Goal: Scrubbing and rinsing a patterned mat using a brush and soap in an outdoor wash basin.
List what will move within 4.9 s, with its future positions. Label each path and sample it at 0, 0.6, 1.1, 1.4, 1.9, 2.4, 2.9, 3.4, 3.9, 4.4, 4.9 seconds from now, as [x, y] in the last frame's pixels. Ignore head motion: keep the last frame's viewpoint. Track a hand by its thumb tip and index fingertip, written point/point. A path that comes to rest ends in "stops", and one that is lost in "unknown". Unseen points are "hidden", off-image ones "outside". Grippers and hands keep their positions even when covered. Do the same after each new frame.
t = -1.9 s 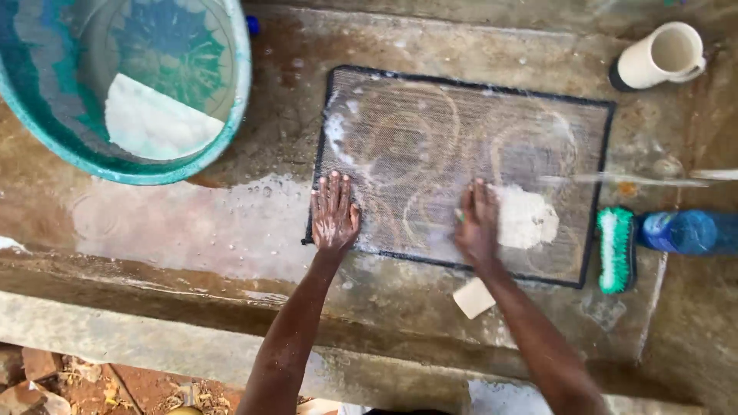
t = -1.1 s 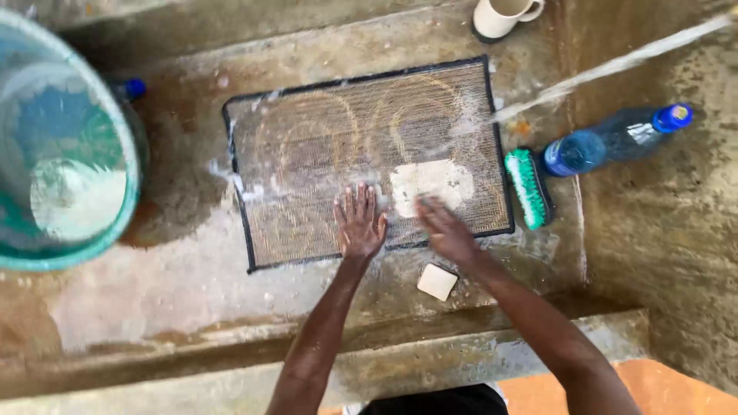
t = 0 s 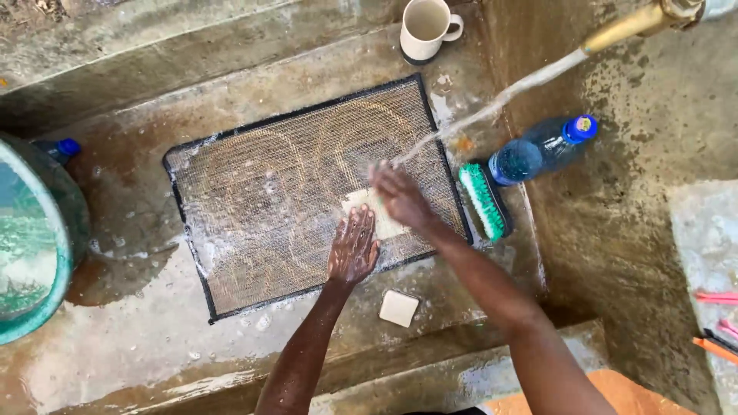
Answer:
green scouring pad: hidden hidden [401, 131] [340, 149] [352, 152] [354, 138] [339, 143] [388, 146] [412, 102] [382, 141] [440, 193]
left hand: [376, 244]/[370, 215] [373, 237]/[360, 208] [342, 207]/[327, 181] [331, 204]/[310, 184] [332, 203]/[310, 185] [343, 206]/[327, 183] [342, 206]/[330, 187] [360, 206]/[354, 175] [382, 195]/[373, 164] [368, 185]/[356, 158] [371, 185]/[360, 153]
right hand: [381, 192]/[374, 171] [365, 160]/[357, 137] [395, 144]/[396, 122] [349, 165]/[338, 154] [348, 169]/[342, 135] [356, 154]/[357, 129] [378, 164]/[362, 131] [393, 172]/[378, 149] [399, 121]/[393, 94] [385, 165]/[373, 143] [431, 228]/[423, 199]

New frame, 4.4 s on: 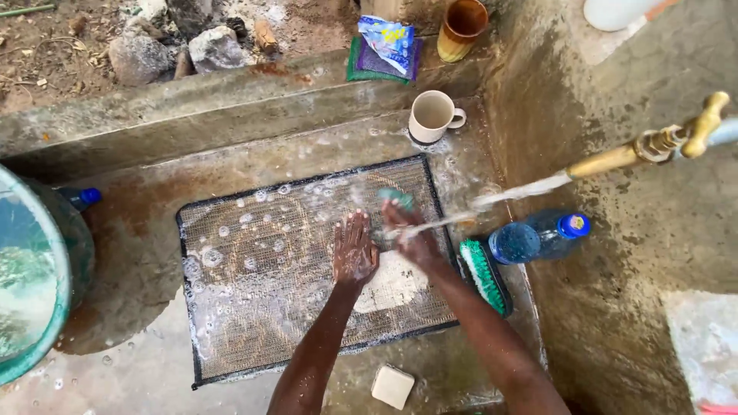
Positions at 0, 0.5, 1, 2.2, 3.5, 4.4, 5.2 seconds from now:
green scouring pad: [395, 201] [450, 258] [442, 305] [317, 312] [403, 243] [373, 240] [352, 241]
left hand: [379, 242]/[369, 216] [382, 243]/[374, 211] [390, 252]/[387, 224] [321, 338]/[325, 311] [380, 220]/[391, 207] [370, 254]/[388, 245] [348, 240]/[355, 226]
right hand: [397, 223]/[387, 202] [437, 291]/[432, 261] [418, 332]/[420, 300] [422, 293]/[421, 278] [423, 285]/[418, 269] [413, 266]/[423, 241] [410, 252]/[418, 221]

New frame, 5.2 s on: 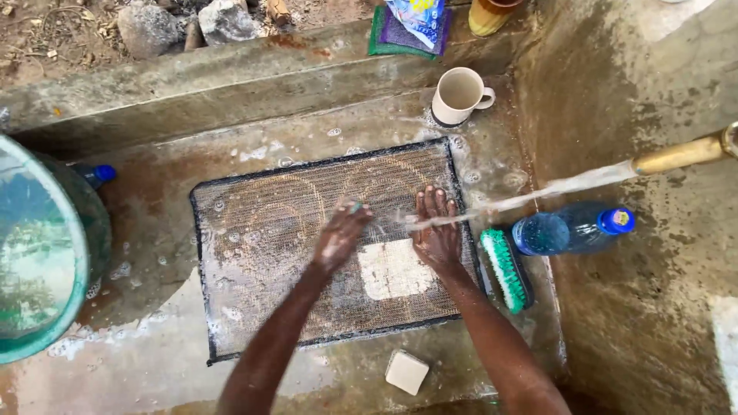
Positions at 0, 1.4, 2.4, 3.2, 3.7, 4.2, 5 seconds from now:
green scouring pad: [354, 210] [327, 297] [353, 299] [450, 347] stops
left hand: [350, 209]/[358, 196] [320, 309]/[332, 296] [345, 294]/[348, 271] [449, 320]/[457, 300] [467, 219]/[491, 206] [438, 194]/[458, 169] [413, 188]/[435, 170]
right hand: [411, 223]/[421, 192] [374, 211]/[371, 183] [362, 307]/[366, 279] [467, 315]/[465, 300] [503, 213]/[482, 202] [512, 178]/[483, 178] [481, 176]/[456, 175]

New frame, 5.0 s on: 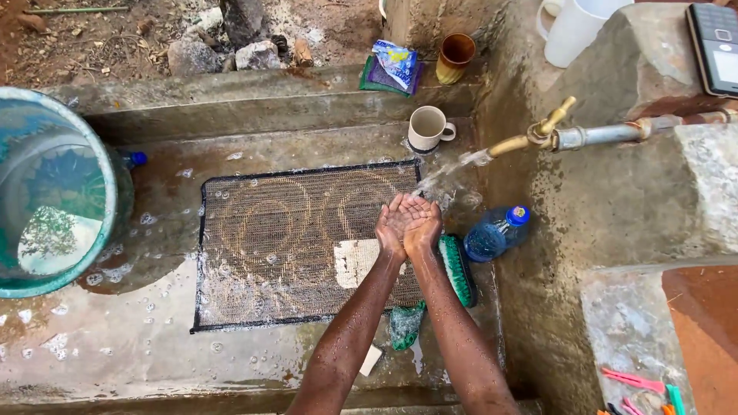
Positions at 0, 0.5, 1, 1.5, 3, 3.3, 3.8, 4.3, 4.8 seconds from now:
black patterned mat with woven backing: [314, 246] [314, 246] [314, 246] [314, 246] [314, 246] [314, 246] [314, 246] [313, 251] [334, 243]
left hand: [382, 205]/[401, 194] [382, 191]/[404, 177] [380, 201]/[398, 189] [401, 247]/[401, 236] [334, 291]/[318, 267] [357, 317]/[350, 286] [355, 327]/[353, 292] [353, 323]/[353, 291] [366, 323]/[367, 291]
right hand: [437, 201]/[418, 200] [441, 192]/[423, 187] [431, 202]/[414, 194] [410, 231]/[405, 230] [360, 343]/[357, 309] [384, 353]/[377, 319] [408, 244]/[433, 224] [400, 246]/[405, 242] [431, 246]/[432, 240]

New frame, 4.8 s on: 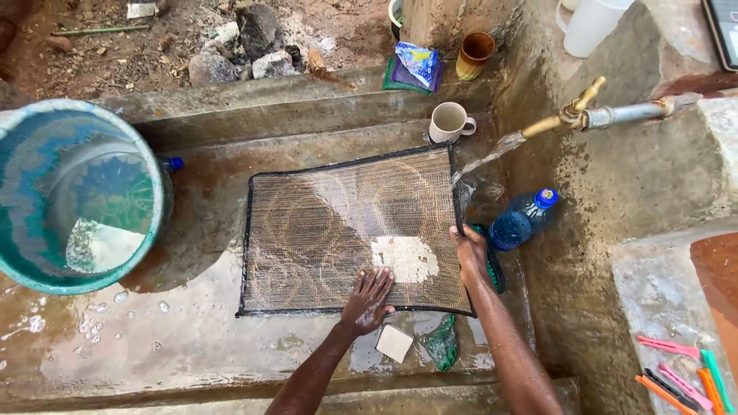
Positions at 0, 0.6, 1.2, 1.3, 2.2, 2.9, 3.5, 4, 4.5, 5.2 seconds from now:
black patterned mat with woven backing: [352, 236] [403, 212] [431, 198] [434, 195] [412, 181] [357, 204] [359, 240] [347, 235] [336, 217] [322, 207]
left hand: [392, 305]/[391, 275] [427, 271]/[414, 244] [421, 256]/[402, 228] [423, 253]/[402, 226] [422, 236]/[407, 216] [343, 162]/[375, 154] [367, 281]/[377, 275] [376, 299]/[391, 302] [380, 269]/[389, 264] [399, 245]/[407, 244]
right hand: [451, 229]/[451, 224] [495, 201]/[499, 187] [531, 175]/[537, 165] [535, 178]/[540, 168] [485, 211]/[485, 194] [499, 234]/[489, 222] [463, 217]/[451, 214] [449, 198]/[450, 188] [423, 179]/[424, 162] [431, 185]/[426, 178]

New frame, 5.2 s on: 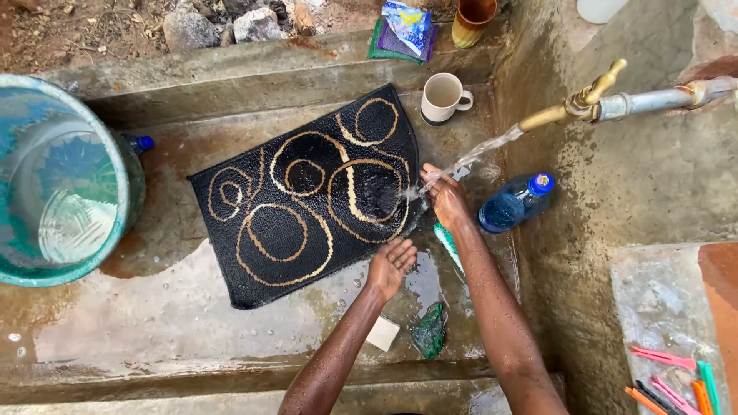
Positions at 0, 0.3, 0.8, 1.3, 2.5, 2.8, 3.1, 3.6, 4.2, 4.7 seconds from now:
left hand: [392, 242]/[401, 240] [417, 209]/[414, 196] [419, 207]/[414, 184] [421, 201]/[420, 180] [384, 225]/[378, 205] [382, 224]/[377, 205] [381, 221]/[377, 204] [380, 221]/[377, 206] stops
right hand: [428, 176]/[424, 166] [437, 175]/[432, 165] [437, 187]/[432, 176] [439, 187]/[435, 176] [448, 181]/[444, 181] [443, 181]/[442, 180] [445, 174]/[443, 183] [453, 186]/[450, 183] [416, 168]/[427, 168] [423, 180]/[426, 177]

